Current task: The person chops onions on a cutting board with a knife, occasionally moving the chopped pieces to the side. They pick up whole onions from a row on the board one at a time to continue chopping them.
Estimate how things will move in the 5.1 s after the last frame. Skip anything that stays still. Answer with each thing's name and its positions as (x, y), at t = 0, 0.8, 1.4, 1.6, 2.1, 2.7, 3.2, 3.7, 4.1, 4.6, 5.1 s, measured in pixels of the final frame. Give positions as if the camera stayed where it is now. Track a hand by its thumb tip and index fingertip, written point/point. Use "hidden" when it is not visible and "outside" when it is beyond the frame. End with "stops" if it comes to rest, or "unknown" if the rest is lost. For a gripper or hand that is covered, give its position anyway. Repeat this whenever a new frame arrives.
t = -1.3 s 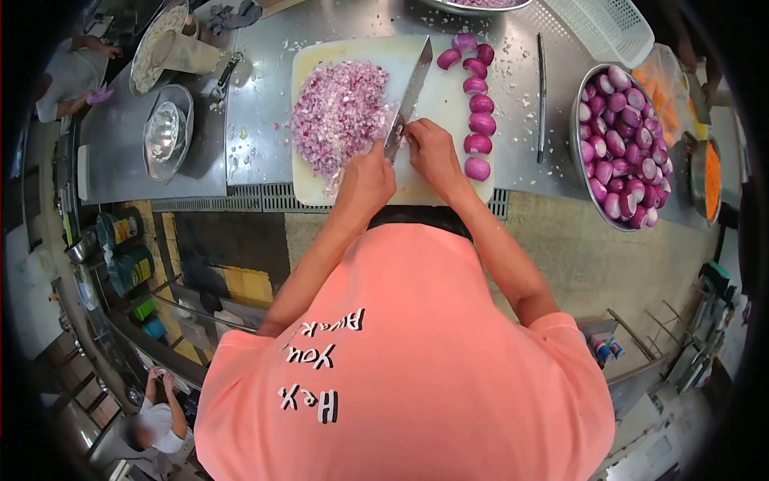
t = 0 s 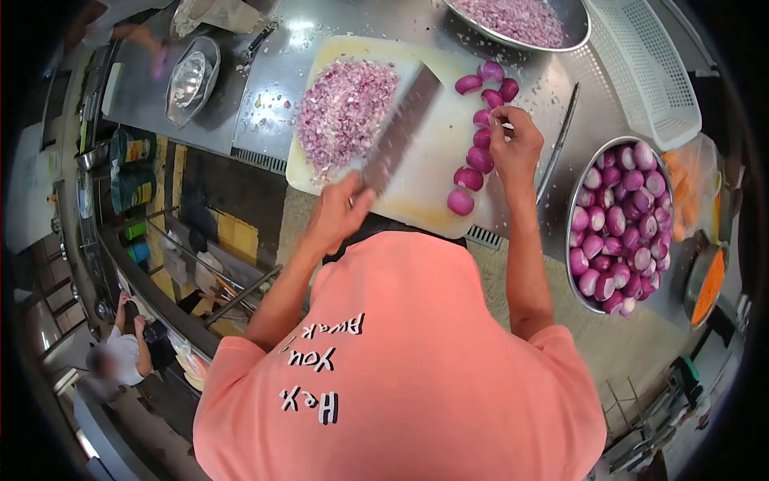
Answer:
large kitchen knife: (398, 135) (335, 149) (360, 149) (367, 153) (376, 159) (381, 157) (386, 160) (390, 159) (389, 162) (380, 150) (388, 155)
peeled red onion half: (469, 84) (463, 86) (396, 147) (395, 143) (399, 148) (401, 147) stops
left hand: (368, 191)/(358, 189) (288, 174)/(279, 175) (336, 197)/(330, 191) (339, 195)/(339, 186) (335, 200)/(337, 193) (339, 201)/(341, 193) (339, 203)/(342, 194) (337, 206)/(340, 198) (340, 202)/(340, 199) (337, 192)/(335, 190) (344, 195)/(340, 198)
right hand: (498, 116)/(497, 107) (474, 89)/(461, 77) (406, 150)/(406, 141) (405, 143)/(403, 135) (406, 152)/(401, 144) (411, 149)/(407, 142) (414, 152)/(412, 147) (414, 155)/(413, 150) (418, 156)/(417, 152) (414, 152)/(414, 146) (418, 154)/(415, 145)

